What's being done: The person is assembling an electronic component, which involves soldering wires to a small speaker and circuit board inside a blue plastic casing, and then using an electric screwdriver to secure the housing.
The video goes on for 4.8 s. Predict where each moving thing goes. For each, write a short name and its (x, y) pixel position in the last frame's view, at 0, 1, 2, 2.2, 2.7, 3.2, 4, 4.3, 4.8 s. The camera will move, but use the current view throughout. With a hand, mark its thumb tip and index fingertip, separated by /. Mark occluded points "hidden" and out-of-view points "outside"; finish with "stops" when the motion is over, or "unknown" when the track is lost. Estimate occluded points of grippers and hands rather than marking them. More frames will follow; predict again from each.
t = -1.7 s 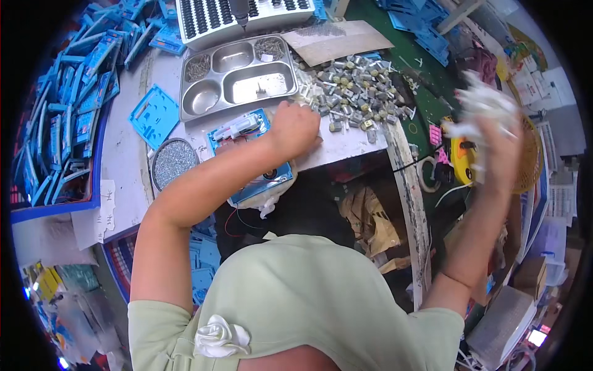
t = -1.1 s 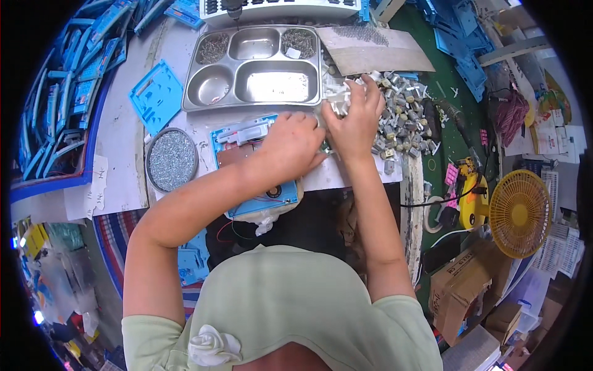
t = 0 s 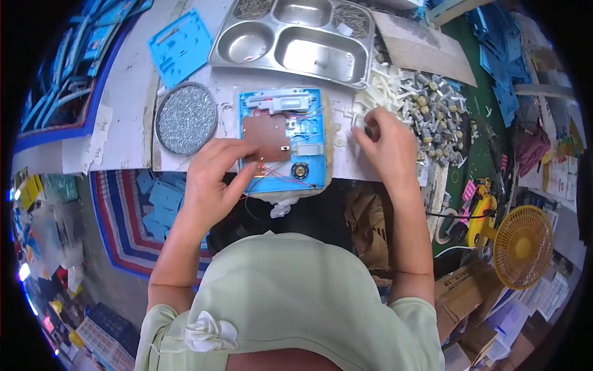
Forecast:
small silver motor: (372, 130) (335, 160) (338, 177) (351, 168) (342, 174) (350, 186) (363, 206) (364, 182) (380, 177)
left hand: (249, 165)/(252, 147) (245, 157)/(241, 133) (350, 187)/(326, 179) (354, 171)/(340, 176) (408, 93)/(391, 104) (268, 67)/(264, 84) (357, 204)/(343, 205) (356, 184)/(343, 184) (393, 69)/(393, 52)
right hand: (358, 129)/(371, 121) (325, 167)/(328, 152) (349, 192)/(357, 170) (356, 184)/(367, 169) (401, 143)/(402, 138) (317, 175)/(331, 158) (353, 215)/(364, 195) (343, 192)/(354, 159) (362, 185)/(374, 164)

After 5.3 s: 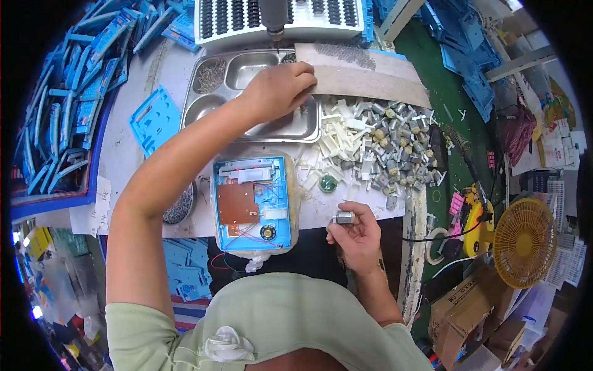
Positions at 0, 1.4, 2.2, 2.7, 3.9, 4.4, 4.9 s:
small silver motor: (345, 218) (339, 64) (372, 72) (372, 73) (368, 71) stops
cardboard sheet: (361, 74) (370, 73) (373, 66) stops
bunch of small metal springs: hidden (307, 74) (317, 83) (307, 69) (307, 81) (280, 60) (269, 122)
left hand: (305, 97)/(313, 82) (308, 85)/(301, 66) (315, 92)/(310, 80) (310, 73)/(304, 63) (296, 83)/(300, 70) (278, 68)/(282, 59) (211, 103)/(213, 96)
right hand: (330, 228)/(339, 205) (323, 73)/(334, 59) (358, 76)/(367, 63) (357, 77)/(368, 66) (354, 76)/(364, 63) stops

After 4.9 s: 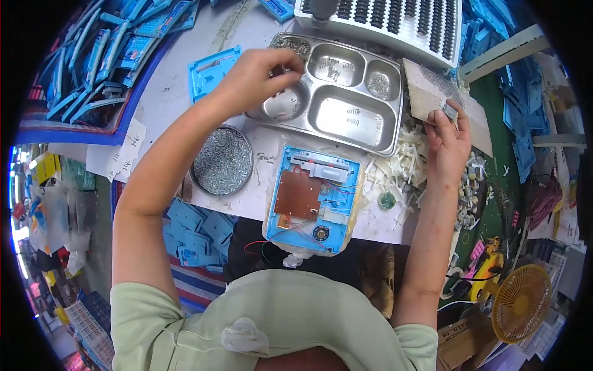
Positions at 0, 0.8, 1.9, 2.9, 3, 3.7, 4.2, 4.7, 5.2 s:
small silver motor: (449, 111) (456, 108) (458, 105) (417, 107) (416, 104) (404, 100) (399, 107) (440, 241) (405, 239)
cardboard sheet: (447, 102) (450, 102) (451, 101) (436, 105) (436, 105) (422, 99) (419, 98) (420, 104) (420, 104)
left hand: (296, 82)/(300, 75) (378, 90)/(385, 86) (383, 120)/(377, 105) (362, 92)/(364, 83) (362, 91)/(364, 81) (314, 142)/(318, 130) (326, 138)/(321, 124) (362, 114)/(350, 100) (336, 182)/(338, 174)
right hand: (438, 111)/(446, 100) (444, 107)/(453, 96) (445, 104)/(454, 94) (405, 109)/(414, 95) (401, 107)/(410, 94) (393, 105)/(399, 89) (384, 114)/(390, 96) (426, 246)/(444, 228) (394, 246)/(406, 226)

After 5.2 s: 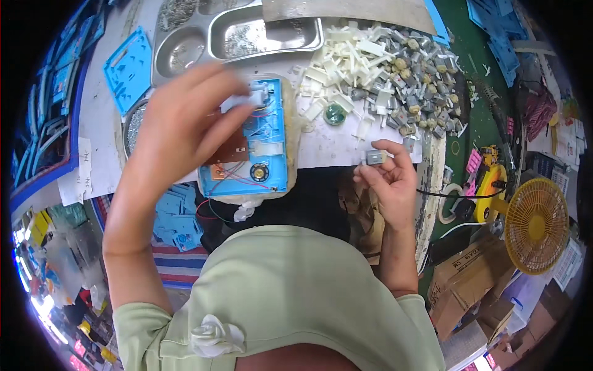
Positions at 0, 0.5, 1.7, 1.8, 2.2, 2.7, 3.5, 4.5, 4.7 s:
small silver motor: (375, 158) (368, 142) (346, 142) (345, 141) (343, 140) (347, 138) (343, 114) (277, 150) (273, 154)
left hand: (244, 108)/(240, 97) (216, 74)/(216, 68) (260, 43)/(260, 41) (261, 42)/(261, 40) (253, 36)/(260, 30) (261, 38)/(264, 32) (227, 171)/(230, 160) (259, 162)/(250, 150) (256, 163)/(245, 155)
right hand: (362, 169)/(373, 142) (357, 154)/(369, 123) (337, 159)/(347, 125) (338, 157)/(346, 125) (336, 156)/(344, 124) (341, 153)/(349, 121) (357, 119)/(336, 99) (281, 158)/(279, 114) (273, 164)/(268, 132)

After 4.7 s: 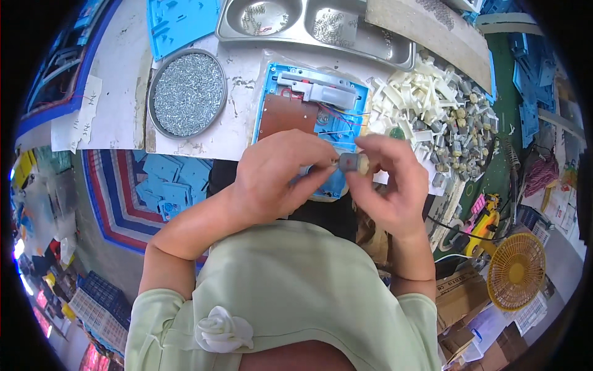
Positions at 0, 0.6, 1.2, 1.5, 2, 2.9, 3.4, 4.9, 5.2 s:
small silver motor: (353, 163) (344, 180) (407, 154) (393, 124) (350, 129) stops
left hand: (325, 165)/(327, 156) (316, 174)/(318, 166) (329, 128)/(344, 120) (284, 138)/(293, 129) (292, 144)/(302, 135) (295, 146)/(306, 135) (295, 145)/(308, 135) (307, 143)/(322, 122) (322, 136)/(338, 122)
right hand: (344, 172)/(357, 141) (339, 183)/(343, 171) (398, 161)/(411, 145) (389, 137)/(393, 115) (354, 141)/(355, 122) stops

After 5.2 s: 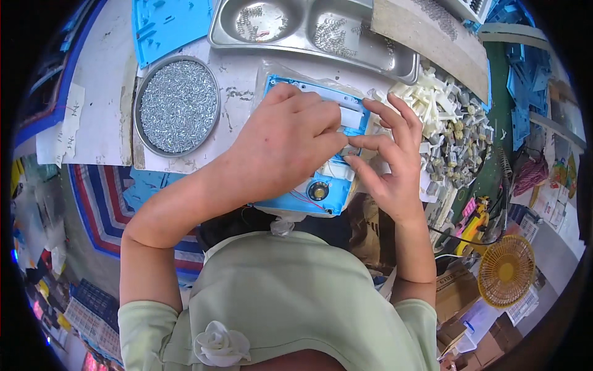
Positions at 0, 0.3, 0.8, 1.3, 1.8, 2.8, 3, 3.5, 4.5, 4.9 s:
small silver motor: (351, 150) (349, 148) (345, 144) (336, 144) (340, 144) (348, 144) stops
black soldering iron: (508, 181) (508, 181) (508, 181) (508, 181) (508, 181) (508, 181) (508, 181) (504, 201) (401, 213) (401, 210)
left hand: (323, 154)/(341, 140) (321, 149)/(337, 137) (304, 142)/(315, 128) (276, 143)/(283, 135) (314, 162)/(328, 152) (330, 135)/(335, 130) (323, 142)/(339, 136) (306, 146)/(319, 141) (329, 149)/(341, 145) (329, 152)/(337, 147)
right hand: (351, 158)/(356, 143) (352, 157)/(357, 142) (352, 157)/(354, 137) (347, 138)/(347, 126) (336, 138)/(340, 132) (363, 142)/(373, 140) (463, 197)/(469, 191) (509, 213)/(505, 210) (378, 217)/(396, 209) (377, 216)/(395, 208)

